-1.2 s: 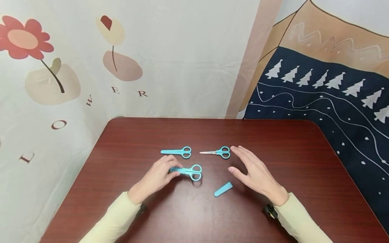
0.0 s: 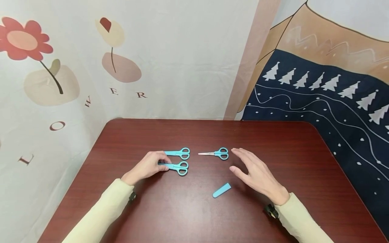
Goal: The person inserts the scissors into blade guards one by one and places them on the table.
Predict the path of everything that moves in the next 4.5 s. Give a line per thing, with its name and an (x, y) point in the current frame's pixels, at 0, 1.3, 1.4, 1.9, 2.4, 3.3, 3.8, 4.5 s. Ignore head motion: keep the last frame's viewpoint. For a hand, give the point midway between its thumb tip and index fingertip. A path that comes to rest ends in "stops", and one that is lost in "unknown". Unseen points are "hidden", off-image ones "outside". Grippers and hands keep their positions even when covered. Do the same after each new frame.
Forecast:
turquoise-handled scissors: (214, 154) (214, 154) (214, 154) (214, 154) (214, 154) (228, 154) (235, 154) (238, 155)
left hand: (164, 168) (174, 168) (176, 167) (180, 171) (184, 177) (206, 187) (215, 192) (218, 191)
right hand: (226, 161) (224, 158) (223, 157) (211, 154) (209, 154) (225, 155) (233, 156) (235, 158)

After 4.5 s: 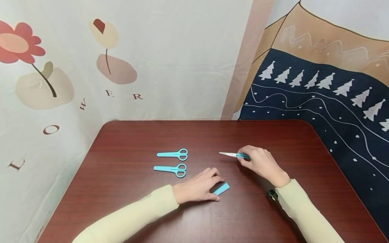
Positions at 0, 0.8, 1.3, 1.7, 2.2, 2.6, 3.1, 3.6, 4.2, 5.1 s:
turquoise-handled scissors: (236, 155) (238, 155) (239, 155) (237, 157) (233, 157) (229, 160) (224, 166) (221, 169) (219, 170) (213, 171)
turquoise blade guard: (221, 190) (219, 187) (215, 186) (209, 181) (200, 175) (194, 172) (190, 170) (190, 169) (190, 170) (193, 172)
left hand: (217, 191) (214, 190) (209, 187) (204, 183) (195, 176) (189, 174) (185, 172) (185, 171) (185, 172) (188, 174)
right hand: (233, 158) (236, 158) (237, 158) (235, 159) (230, 161) (227, 164) (222, 169) (220, 172) (217, 172) (210, 174)

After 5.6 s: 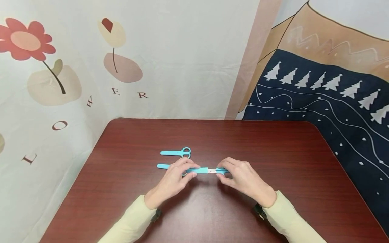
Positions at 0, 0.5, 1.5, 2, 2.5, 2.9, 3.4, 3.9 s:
turquoise-handled scissors: (216, 171) (216, 170) (214, 174) (213, 173) (212, 174) (211, 175) (208, 176) (192, 175)
turquoise blade guard: (198, 171) (200, 170) (201, 173) (202, 173) (201, 173) (201, 175) (199, 176) (184, 175)
left hand: (193, 173) (195, 172) (200, 175) (200, 175) (200, 175) (200, 177) (197, 178) (182, 177)
right hand: (213, 173) (213, 172) (211, 176) (209, 175) (208, 176) (207, 176) (203, 178) (220, 163)

